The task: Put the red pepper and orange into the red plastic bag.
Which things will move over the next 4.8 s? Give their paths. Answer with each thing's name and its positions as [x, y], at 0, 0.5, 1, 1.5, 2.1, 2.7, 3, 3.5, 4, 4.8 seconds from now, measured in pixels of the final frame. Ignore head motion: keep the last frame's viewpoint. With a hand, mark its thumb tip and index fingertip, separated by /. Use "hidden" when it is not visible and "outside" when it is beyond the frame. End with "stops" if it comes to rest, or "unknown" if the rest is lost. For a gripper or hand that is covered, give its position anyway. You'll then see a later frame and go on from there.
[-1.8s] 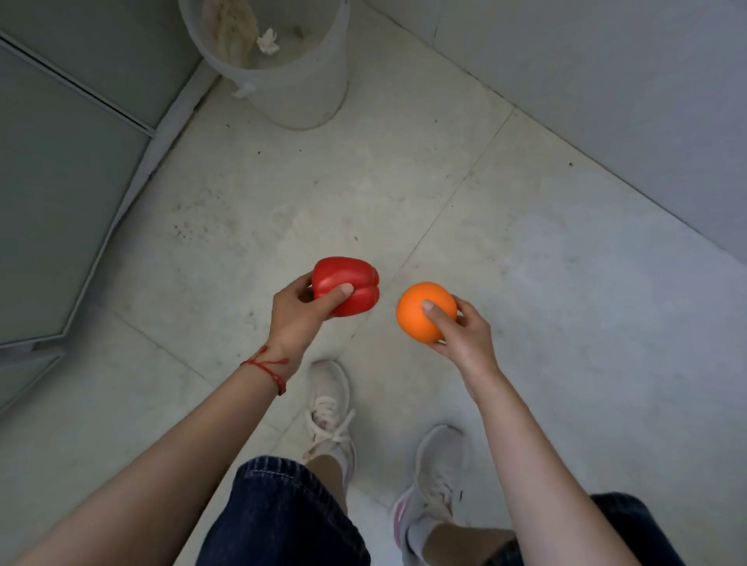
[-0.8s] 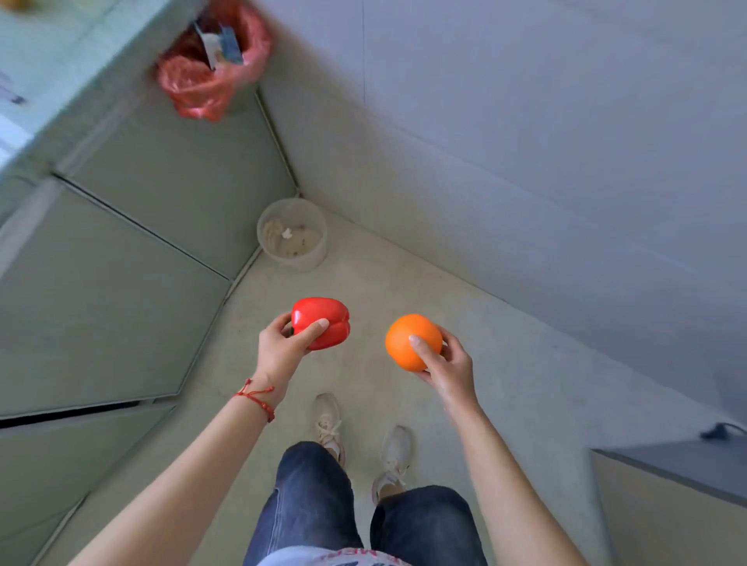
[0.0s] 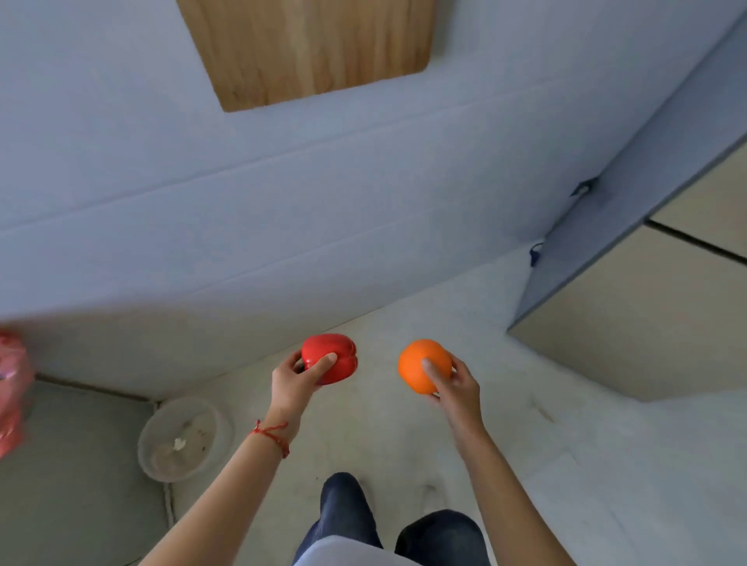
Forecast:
red bell pepper: [329, 357] [532, 407] outside outside outside outside outside outside outside hidden
orange: [425, 366] [628, 488] outside outside outside outside outside outside hidden hidden
left hand: [334, 354]/[312, 346] [554, 415]/[522, 383] outside outside outside outside outside outside unknown
right hand: [424, 361]/[439, 351] [644, 489]/[657, 487] outside outside outside outside outside outside unknown

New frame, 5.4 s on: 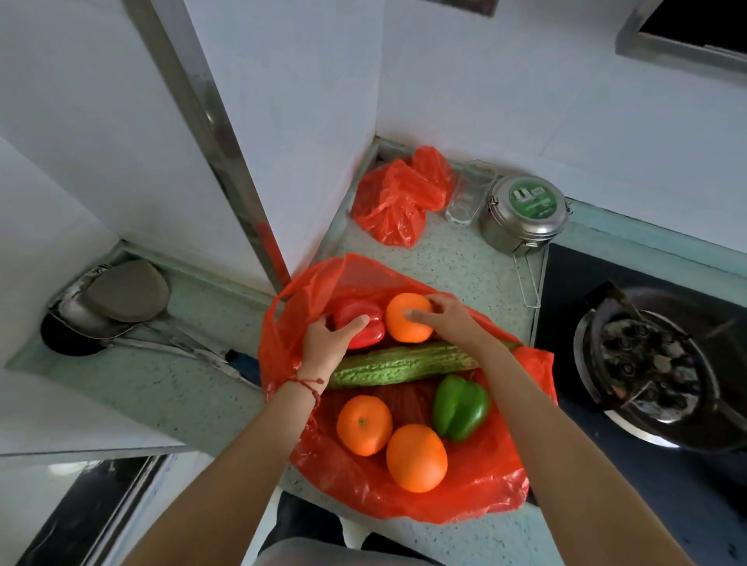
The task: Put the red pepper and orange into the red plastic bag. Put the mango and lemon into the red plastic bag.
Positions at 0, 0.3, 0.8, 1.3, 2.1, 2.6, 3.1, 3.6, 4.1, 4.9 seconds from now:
left hand: [370, 314]/[350, 314] [373, 316]/[356, 316] [370, 319]/[344, 314] [379, 363]/[362, 332] [341, 542]/[349, 486] outside outside outside outside unknown
right hand: [405, 313]/[411, 301] [405, 311]/[416, 302] [419, 317]/[435, 296] [437, 353]/[451, 322] outside outside outside outside unknown

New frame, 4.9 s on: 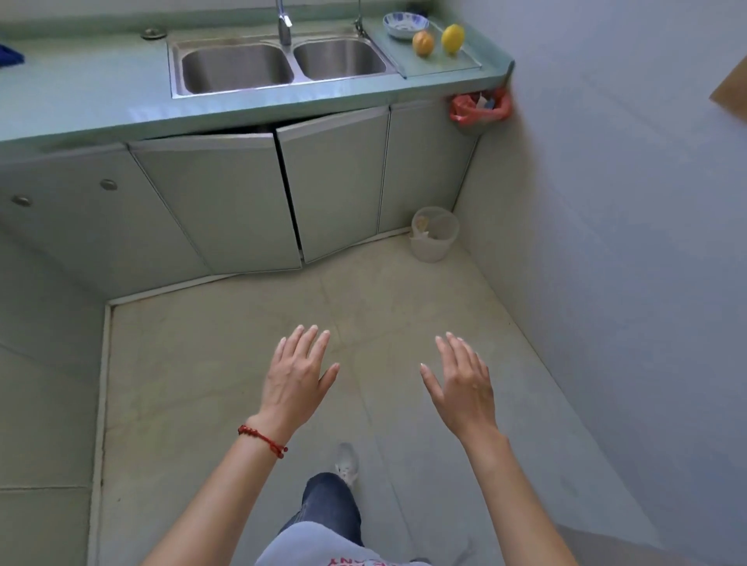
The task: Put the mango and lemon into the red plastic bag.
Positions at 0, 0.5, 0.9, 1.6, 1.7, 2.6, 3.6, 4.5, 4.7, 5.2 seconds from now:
orange-yellow mango: [423, 43] [423, 43] [423, 43] [423, 43] [423, 43] [423, 43] [416, 42] [396, 52] [385, 63] [362, 113]
yellow lemon: [453, 38] [453, 38] [453, 38] [453, 38] [453, 38] [453, 38] [450, 38] [427, 40] [413, 45] [374, 83]
left hand: [338, 357]/[321, 347] [374, 197]/[358, 204] [404, 138]/[390, 138] [413, 68]/[403, 67] [416, 64]/[405, 62] [427, 27]/[414, 31] [420, 33]/[406, 46] [400, 44]/[384, 55] [388, 53]/[372, 67] [364, 102]/[350, 116]
right hand: [424, 364]/[438, 349] [438, 219]/[447, 218] [461, 140]/[468, 144] [456, 71]/[466, 66] [458, 65]/[467, 58] [461, 27]/[467, 28] [444, 30]/[459, 30] [428, 30]/[428, 37] [414, 37]/[413, 39] [376, 73]/[369, 77]

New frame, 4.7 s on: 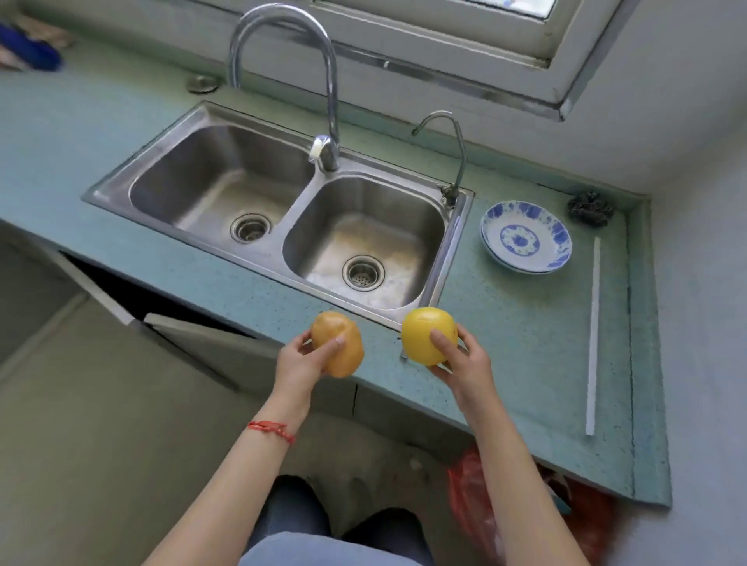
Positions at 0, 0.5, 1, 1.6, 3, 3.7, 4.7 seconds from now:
orange-yellow mango: [337, 343] [130, 468] outside outside hidden hidden hidden
yellow lemon: [428, 336] [236, 401] outside outside hidden hidden hidden
left hand: [343, 340]/[322, 328] [127, 465]/[110, 455] outside outside unknown
right hand: [431, 333]/[443, 322] [228, 402]/[246, 378] outside outside unknown

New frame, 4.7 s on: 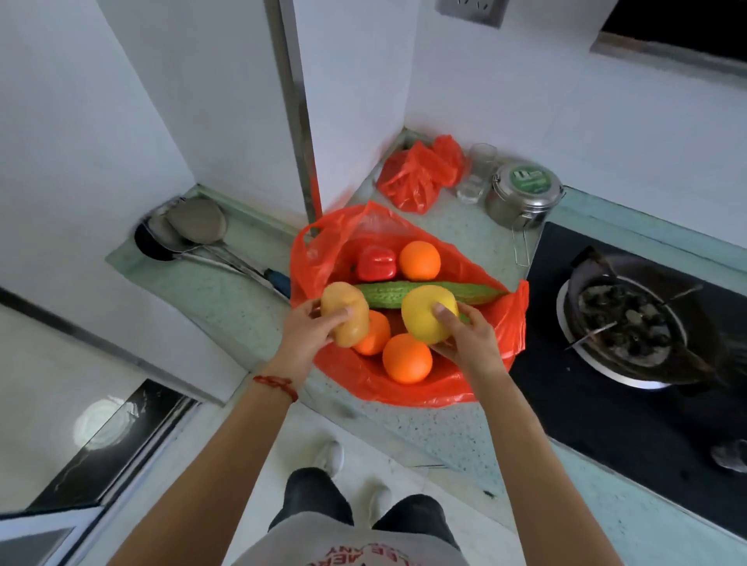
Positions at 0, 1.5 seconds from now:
orange-yellow mango: [344, 314] [345, 267]
yellow lemon: [430, 314] [401, 309]
left hand: [350, 308]/[330, 297] [352, 262]/[340, 245]
right hand: [433, 305]/[447, 302] [402, 288]/[427, 288]

